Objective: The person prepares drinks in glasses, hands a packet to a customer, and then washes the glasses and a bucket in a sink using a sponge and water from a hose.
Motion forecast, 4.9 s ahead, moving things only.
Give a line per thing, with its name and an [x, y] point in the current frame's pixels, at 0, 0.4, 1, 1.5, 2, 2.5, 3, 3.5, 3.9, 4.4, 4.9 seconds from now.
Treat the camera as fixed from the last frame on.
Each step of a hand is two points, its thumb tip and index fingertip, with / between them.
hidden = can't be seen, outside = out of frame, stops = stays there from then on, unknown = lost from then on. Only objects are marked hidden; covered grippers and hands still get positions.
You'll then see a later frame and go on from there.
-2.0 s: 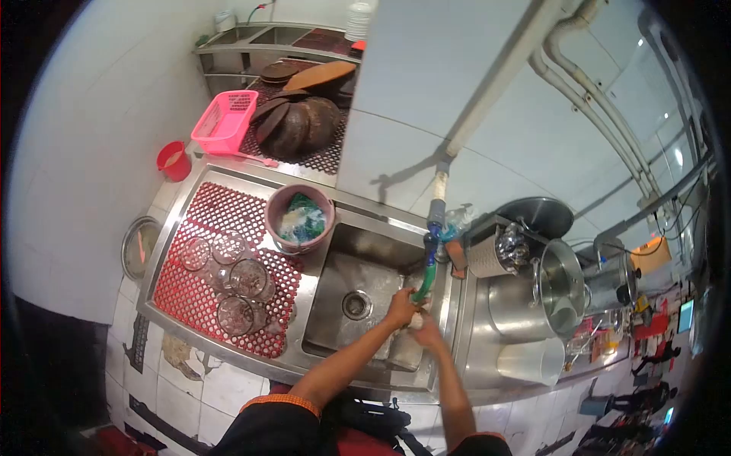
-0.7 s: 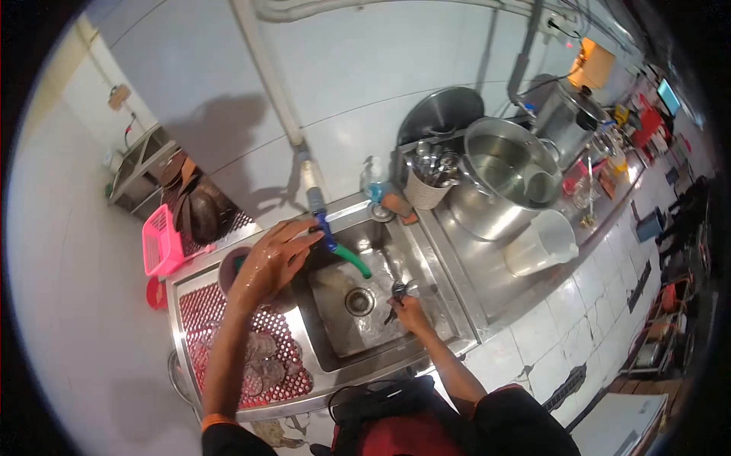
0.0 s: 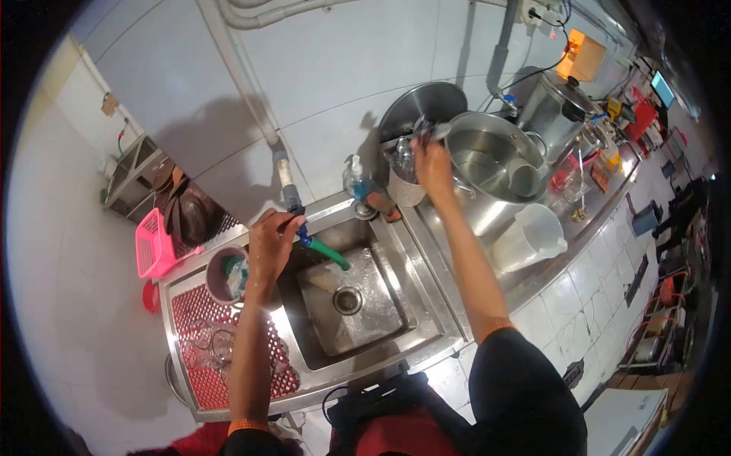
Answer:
bunch of metal spoons: [423, 131] [410, 152] [407, 155] hidden hidden hidden hidden hidden hidden hidden hidden
bunch of five clear glass mugs: [223, 349] [223, 349] [223, 349] [223, 349] [227, 344] [300, 332] [335, 300] [341, 302] [335, 291] [326, 285] [329, 289]
black tap handle: [291, 218] [287, 225] [294, 232] [294, 232] [291, 235] stops
left hand: [300, 220]/[293, 218] [297, 222]/[287, 221] [291, 264]/[280, 244] [228, 380]/[219, 374] [234, 352]/[226, 347] [302, 323]/[300, 324] [337, 290]/[331, 289] [341, 284]/[336, 287] [338, 285]/[336, 287] [329, 281]/[322, 285] [330, 288]/[325, 293]
right hand: [415, 147]/[421, 155] [404, 165]/[412, 158] [410, 170]/[422, 142] [360, 316]/[356, 302] [284, 237]/[289, 233] [319, 229]/[328, 234] [359, 277]/[354, 276] [362, 267]/[354, 268] [352, 282]/[346, 279] [359, 279]/[351, 280] [347, 279]/[343, 277]

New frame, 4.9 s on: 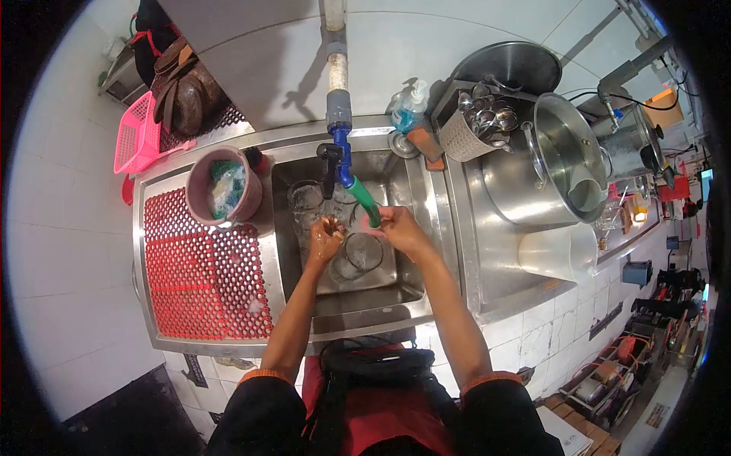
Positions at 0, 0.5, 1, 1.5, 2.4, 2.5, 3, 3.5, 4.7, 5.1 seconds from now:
bunch of five clear glass mugs: [338, 228] [337, 246] [339, 237] [349, 255] [350, 255] [349, 257] [347, 268] [342, 256] [347, 265] [349, 260]
left hand: [339, 226]/[332, 231] [336, 251]/[329, 256] [339, 246]/[333, 246] [346, 267]/[345, 263] [359, 263]/[358, 258] [359, 267]/[359, 264] [357, 273]/[357, 270] [350, 264]/[349, 259] [340, 277]/[342, 272] [340, 271]/[344, 266]
right hand: [370, 227]/[363, 223] [381, 234]/[377, 226] [381, 231]/[375, 225] [384, 227]/[378, 219] [383, 227]/[376, 221] [381, 228]/[375, 223] [369, 234]/[361, 224] [376, 230]/[365, 224] [373, 229]/[367, 223] [373, 230]/[376, 224]

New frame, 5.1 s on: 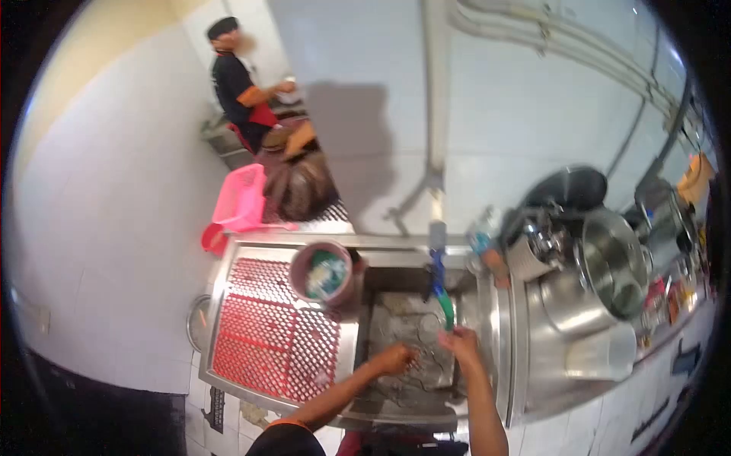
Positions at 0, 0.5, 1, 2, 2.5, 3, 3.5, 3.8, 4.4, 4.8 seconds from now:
bunch of five clear glass mugs: [416, 357] [418, 345] [417, 337] [428, 329] [425, 351] [419, 350] [425, 343] [421, 352] [392, 362] [273, 368]
left hand: [406, 364]/[412, 360] [411, 359]/[413, 353] [410, 344]/[406, 343] [424, 328]/[420, 328] [424, 357]/[421, 353] [418, 345]/[417, 343] [419, 341]/[419, 339] [417, 352]/[415, 351] [393, 363]/[389, 358] [288, 374]/[283, 364]
right hand: [442, 333]/[446, 329] [438, 331]/[436, 322] [445, 335]/[444, 327] [452, 335]/[447, 329] [448, 332]/[445, 325] [453, 332]/[449, 328] [449, 330]/[444, 322] [467, 344]/[463, 334] [498, 396]/[498, 387] [462, 394]/[463, 386]

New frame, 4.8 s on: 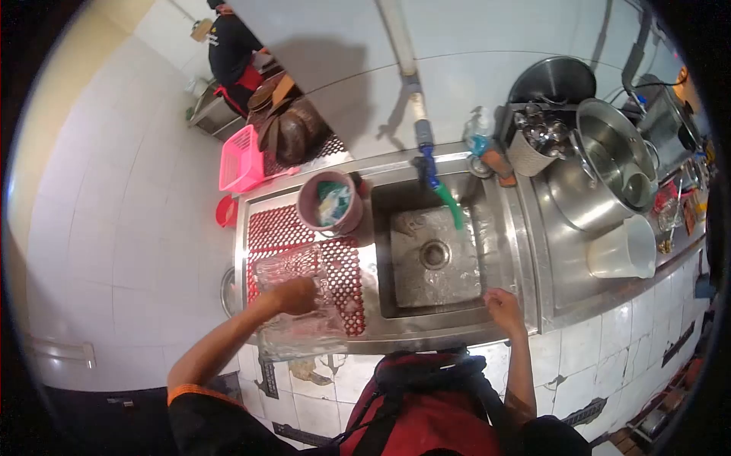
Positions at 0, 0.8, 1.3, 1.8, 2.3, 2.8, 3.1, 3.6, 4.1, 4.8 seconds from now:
bunch of five clear glass mugs: [297, 299] [258, 239] stops
left hand: [314, 304]/[308, 296] [275, 248]/[276, 247] [273, 249]/[273, 239] [298, 334]/[296, 328] [347, 335]/[342, 316] [281, 307]/[281, 303] [280, 307]/[278, 303] [336, 330]/[338, 321] [326, 318]/[323, 307] [420, 182]/[422, 167]
right hand: [488, 299]/[488, 292] [404, 313]/[407, 306] [463, 219]/[457, 216] [432, 273]/[432, 270] [360, 307]/[359, 308] [331, 337]/[323, 329] [338, 308]/[339, 297] [467, 243]/[464, 241] [440, 283]/[443, 280] [411, 298]/[408, 270]

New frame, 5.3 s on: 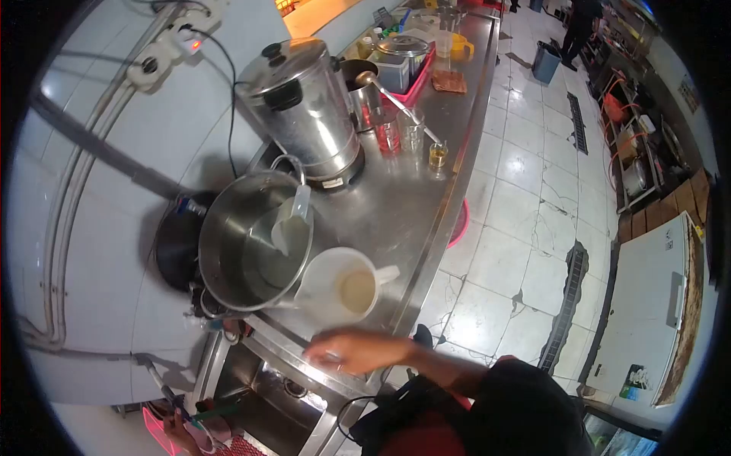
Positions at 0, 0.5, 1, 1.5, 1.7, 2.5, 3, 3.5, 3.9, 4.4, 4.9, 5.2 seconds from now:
small shot glass: [437, 155] [436, 149] [484, 218] [529, 325] [538, 322] [530, 337] [321, 454] [262, 441] [260, 421] [313, 395] [303, 406] [297, 413]
pair of glass mugs, one with red residue: [399, 135] [399, 135] [397, 133] [397, 131] [397, 134] [421, 386] outside outside outside outside outside outside
left hand: [174, 412]/[178, 423] [237, 356]/[222, 340] [409, 147]/[379, 144] [421, 141]/[396, 133] [412, 144]/[396, 138] [400, 409]/[397, 393] outside outside outside outside outside outside
right hand: [323, 365]/[309, 356] [435, 154]/[446, 134] [476, 219]/[486, 202] [525, 321]/[538, 315] [534, 318]/[548, 314] [519, 343]/[540, 329] [325, 454]/[316, 437] [275, 438]/[264, 426] [267, 418]/[269, 402] [319, 387]/[316, 373] [207, 447]/[203, 442] [215, 433]/[212, 427]

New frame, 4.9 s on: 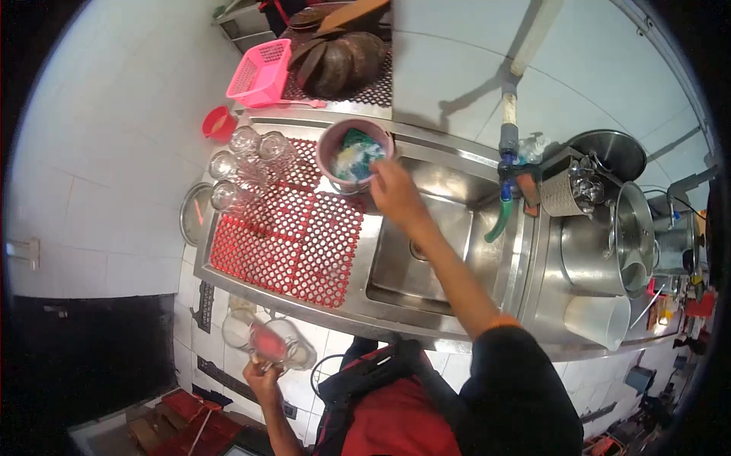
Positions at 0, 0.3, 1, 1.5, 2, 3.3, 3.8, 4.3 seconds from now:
pair of glass mugs, one with red residue: [268, 339] [271, 342] [253, 359] [250, 355] [251, 356] [252, 356] [256, 354] [258, 352]
left hand: [275, 366]/[265, 364] [288, 371]/[276, 376] [266, 383]/[261, 373] [261, 376]/[258, 369] [262, 379]/[259, 372] [261, 376]/[258, 372] [264, 373]/[262, 368] [265, 371]/[264, 366]
right hand: [373, 182]/[376, 172] [353, 169]/[355, 160] [362, 160]/[359, 153] [359, 133]/[361, 130] [359, 164]/[367, 156] [346, 121]/[350, 130] [345, 153]/[356, 142] [348, 157]/[362, 144]

